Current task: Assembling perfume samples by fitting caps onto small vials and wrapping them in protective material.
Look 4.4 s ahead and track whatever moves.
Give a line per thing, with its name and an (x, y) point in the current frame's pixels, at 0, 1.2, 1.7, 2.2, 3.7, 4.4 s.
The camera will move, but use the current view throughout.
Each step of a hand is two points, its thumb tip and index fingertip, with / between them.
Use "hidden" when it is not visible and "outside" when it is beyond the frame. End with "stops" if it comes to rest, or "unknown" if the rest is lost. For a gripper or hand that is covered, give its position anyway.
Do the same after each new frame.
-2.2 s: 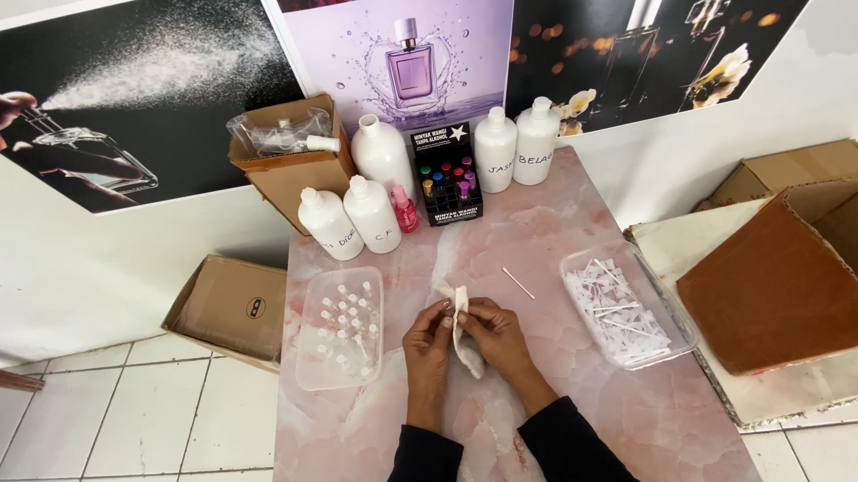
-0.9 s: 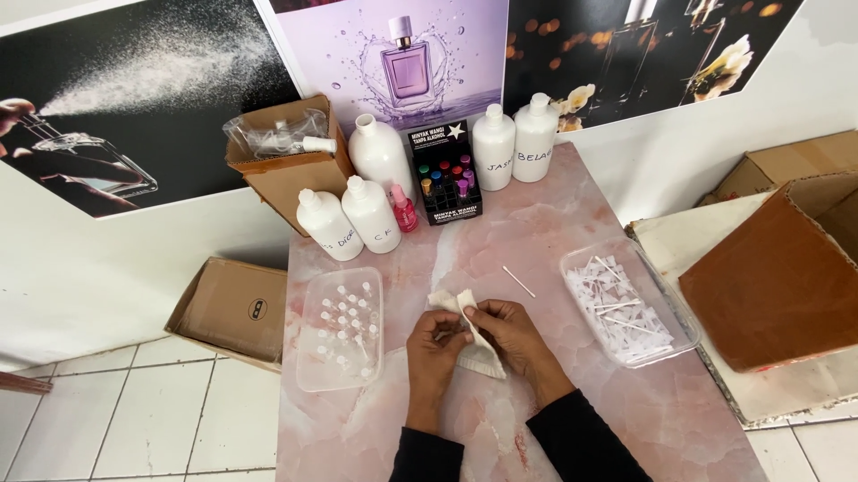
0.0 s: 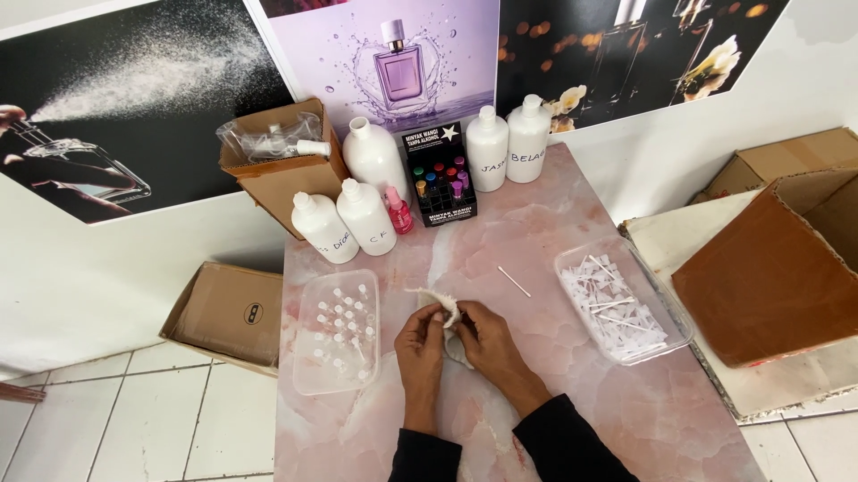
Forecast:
left hand: (439, 316)/(443, 305) (461, 324)/(453, 314) (438, 315)/(441, 302) (427, 311)/(435, 301) (447, 323)/(442, 313) (433, 318)/(434, 315)
right hand: (458, 323)/(447, 309) (463, 308)/(453, 315) (453, 318)/(450, 316) (461, 309)/(458, 318) (451, 320)/(451, 313) (467, 305)/(463, 302)

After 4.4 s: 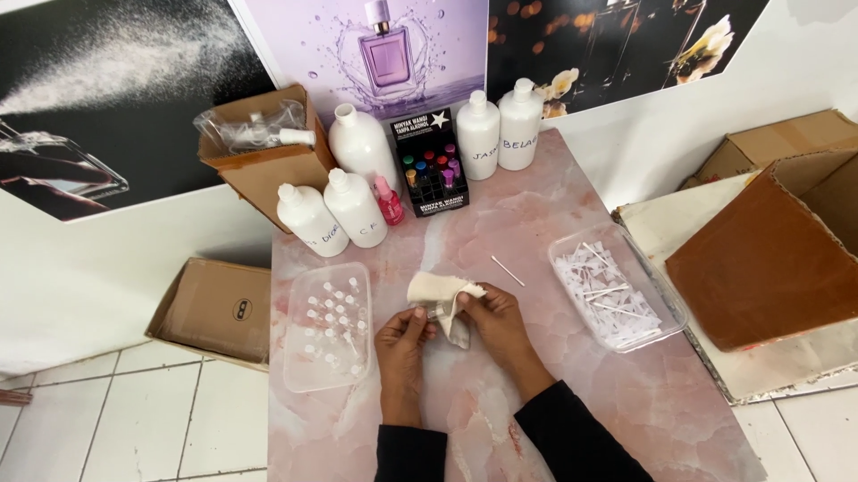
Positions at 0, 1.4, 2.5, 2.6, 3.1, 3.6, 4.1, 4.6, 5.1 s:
cream cloth: (444, 300) (447, 313) (463, 316) (464, 316) (462, 309) (442, 308) (429, 310) (443, 309) (455, 324)
left hand: (423, 310)/(424, 308) (440, 311)/(437, 300) (467, 329)/(454, 313) (460, 326)/(449, 311) (458, 322)/(453, 308) (446, 313)/(434, 295) (440, 318)/(436, 310) (429, 305)/(433, 314) (440, 315)/(441, 304)
right hand: (458, 296)/(454, 294) (444, 319)/(448, 304) (458, 303)/(460, 312) (453, 307)/(454, 306) (459, 304)/(457, 306) (447, 313)/(442, 300) (450, 322)/(438, 310) (448, 320)/(446, 300) (450, 315)/(441, 303)

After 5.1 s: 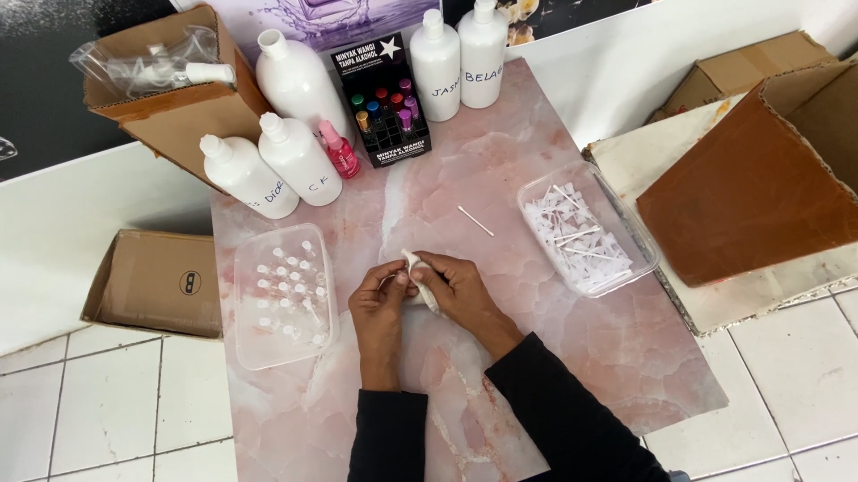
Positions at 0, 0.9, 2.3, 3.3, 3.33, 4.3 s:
cream cloth: (420, 281) (424, 301) (430, 279) (419, 285) (419, 285) (430, 282)
left hand: (403, 273)/(403, 261) (408, 272)/(402, 269) (429, 280)/(422, 265) (398, 271)/(396, 263) (397, 270)/(396, 264) (433, 280)/(412, 252)
right hand: (413, 273)/(403, 260) (405, 292)/(404, 270) (433, 252)/(423, 258) (421, 266)/(415, 263) (420, 268)/(415, 264) (422, 258)/(417, 252)

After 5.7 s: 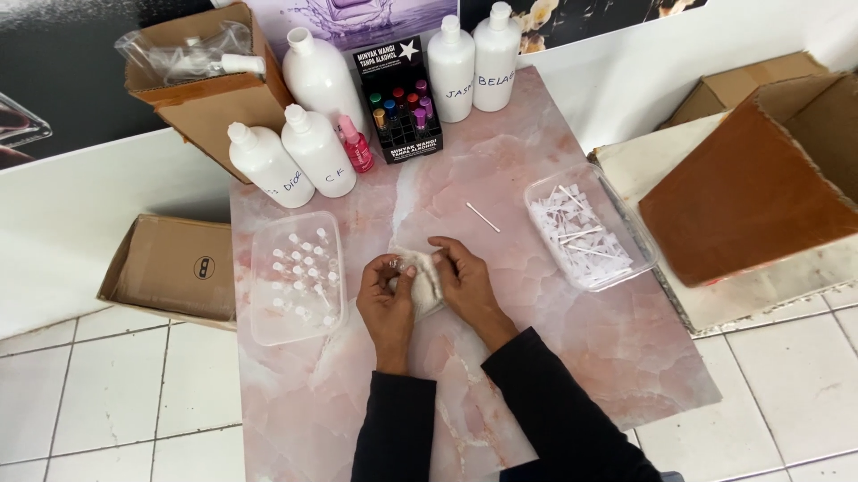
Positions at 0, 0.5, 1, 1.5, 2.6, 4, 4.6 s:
small clear vial: (397, 265) (373, 274) (394, 271) (414, 268) (414, 282) (417, 283) (430, 281)
white cotton swab: (483, 217) (483, 217) (483, 217) (483, 217) (435, 276) (445, 274) (445, 281)
left hand: (411, 266)/(395, 256) (387, 277)/(366, 262) (412, 289)/(411, 270) (426, 278)/(415, 256) (418, 285)/(419, 262) (427, 287)/(420, 270) (436, 289)/(431, 273)
right hand: (439, 260)/(429, 243) (449, 260)/(444, 246) (448, 264)/(454, 246) (476, 246)/(475, 227) (451, 267)/(449, 274) (437, 286)/(458, 236) (437, 286)/(433, 261)

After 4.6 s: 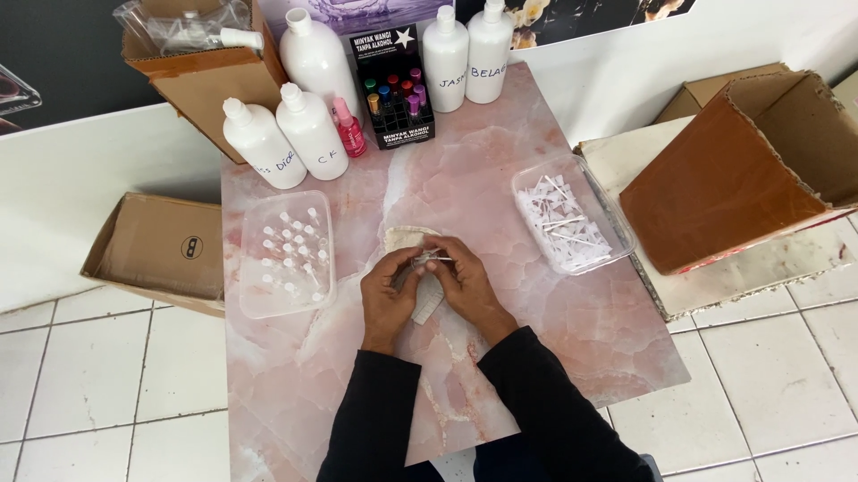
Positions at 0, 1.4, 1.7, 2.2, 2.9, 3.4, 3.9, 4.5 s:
small clear vial: (420, 258) (420, 252) (407, 247) (412, 251) stops
left hand: (425, 267)/(421, 250) (415, 251)/(418, 245) (409, 250)/(402, 237) (423, 257)/(409, 238) (432, 261)/(404, 233) (436, 259)/(419, 242) (429, 257)/(415, 240) (424, 257)/(411, 238)
right hand: (427, 264)/(423, 239) (439, 249)/(436, 230) (445, 249)/(437, 243) (428, 258)/(420, 259) (430, 262)/(424, 263) (429, 263)/(427, 264) (429, 265)/(420, 262) (428, 265)/(427, 265)

